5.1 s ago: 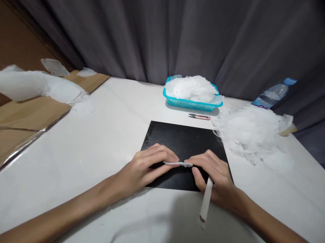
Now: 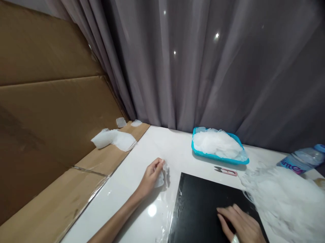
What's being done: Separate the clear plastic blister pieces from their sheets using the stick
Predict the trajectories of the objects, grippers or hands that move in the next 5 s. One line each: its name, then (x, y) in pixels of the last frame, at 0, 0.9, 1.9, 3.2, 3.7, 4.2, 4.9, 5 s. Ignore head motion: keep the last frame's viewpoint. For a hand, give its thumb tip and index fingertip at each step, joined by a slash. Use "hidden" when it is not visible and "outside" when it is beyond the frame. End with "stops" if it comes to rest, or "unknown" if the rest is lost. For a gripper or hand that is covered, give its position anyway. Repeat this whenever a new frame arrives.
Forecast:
flat white stick: hidden (220, 198) (241, 233) outside outside outside (229, 226) (231, 227)
clear plastic blister piece: (161, 175) (200, 187) (202, 201) (201, 219) (198, 217) (206, 219) (203, 210) (201, 208)
clear plastic blister piece: hidden (181, 217) (187, 226) (188, 228) (188, 220) (189, 235) outside (176, 242)
left hand: (165, 160)/(162, 170) (190, 189)/(191, 195) (190, 204)/(198, 201) (191, 215)/(201, 221) (191, 216)/(199, 218) (189, 214)/(192, 209) (201, 215)/(203, 224) (200, 212)/(203, 221)

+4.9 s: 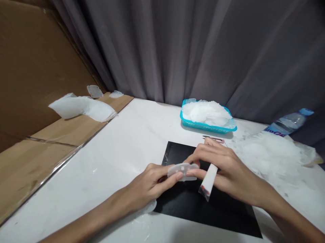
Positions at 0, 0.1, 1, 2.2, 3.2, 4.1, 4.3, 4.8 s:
flat white stick: (209, 181) (211, 181) (205, 200) (253, 227) (246, 224) (247, 220) (247, 226) (248, 227)
clear plastic blister piece: (182, 171) (181, 170) (179, 171) (222, 194) (216, 191) (216, 193) (220, 204) (220, 198)
clear plastic blister piece: (150, 206) (150, 205) hidden (185, 164) stops
left hand: (180, 176)/(182, 185) (179, 174)/(182, 182) (174, 173)/(179, 167) (213, 188)/(218, 188) (211, 187)/(212, 185) (211, 194)/(216, 192) (213, 193)/(217, 194) (213, 195)/(221, 193)
right hand: (194, 171)/(189, 171) (194, 169)/(193, 169) (191, 167)/(188, 164) (236, 187)/(236, 187) (229, 194)/(228, 195) (229, 198)/(226, 192) (227, 202)/(224, 194) (230, 197)/(230, 196)

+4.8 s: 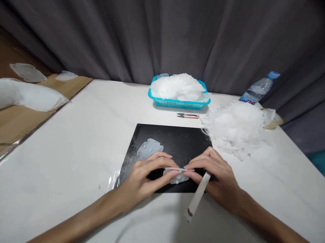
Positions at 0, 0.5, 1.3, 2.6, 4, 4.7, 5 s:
flat white stick: (199, 196) (202, 197) (250, 126) (206, 199) (185, 69) (222, 122) (226, 127)
clear plastic blister piece: (178, 175) (180, 173) (155, 156) (176, 173) (164, 164) stops
left hand: (173, 174)/(178, 171) (171, 172)/(179, 171) (157, 150)/(154, 153) (168, 172)/(173, 171) (163, 160)/(165, 163) (164, 163)/(166, 165) (165, 159)/(165, 162)
right hand: (186, 172)/(186, 172) (192, 170)/(192, 170) (249, 115)/(261, 111) (192, 163)/(187, 159) (185, 73)/(187, 74) (225, 121)/(226, 117) (229, 124)/(228, 121)

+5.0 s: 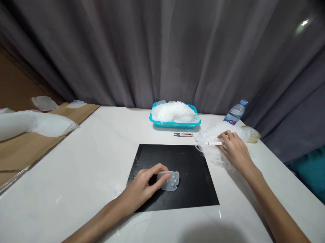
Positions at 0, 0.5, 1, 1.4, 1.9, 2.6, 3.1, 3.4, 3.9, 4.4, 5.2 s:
flat white stick: (217, 143) (216, 148) (192, 207) (188, 205) (187, 203) (193, 201) (186, 199) (190, 199) (190, 197) (187, 195) (186, 194)
clear plastic blister piece: (169, 180) (172, 183) (174, 184) (170, 187) (171, 181) (175, 188) (173, 189) (172, 183) (171, 186) (173, 187) (169, 187)
left hand: (168, 175)/(168, 178) (171, 177)/(172, 179) (170, 181)/(173, 182) (172, 185)/(174, 183) (170, 186)/(170, 178) (172, 188)/(173, 186) (172, 185)/(175, 186) (171, 183)/(170, 184) stops
right hand: (219, 140)/(219, 138) (210, 149)/(210, 137) (184, 181)/(179, 180) (181, 185)/(179, 186) (180, 187)/(180, 187) (183, 183)/(183, 184) (181, 186)/(179, 184) (184, 184)/(182, 182) (183, 184)/(180, 181) (184, 185)/(182, 183) (182, 187)/(181, 185)

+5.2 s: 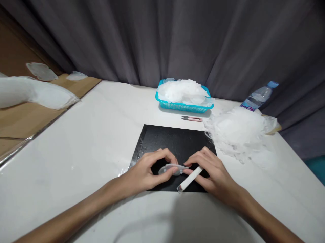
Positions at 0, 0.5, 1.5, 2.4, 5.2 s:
flat white stick: (190, 179) (193, 184) (191, 179) (190, 162) hidden
clear plastic blister piece: (173, 169) (176, 171) (179, 169) hidden hidden
clear lid-shaped plastic piece: (42, 72) (42, 72) (42, 72) (42, 72) (57, 66)
left hand: (177, 169)/(176, 169) (176, 170)/(175, 171) (176, 166)/(175, 168) (151, 70)/(148, 73) (64, 48)/(52, 61)
right hand: (187, 171)/(185, 169) (187, 172)/(187, 170) (188, 168)/(187, 171) (193, 148)/(190, 152) unknown

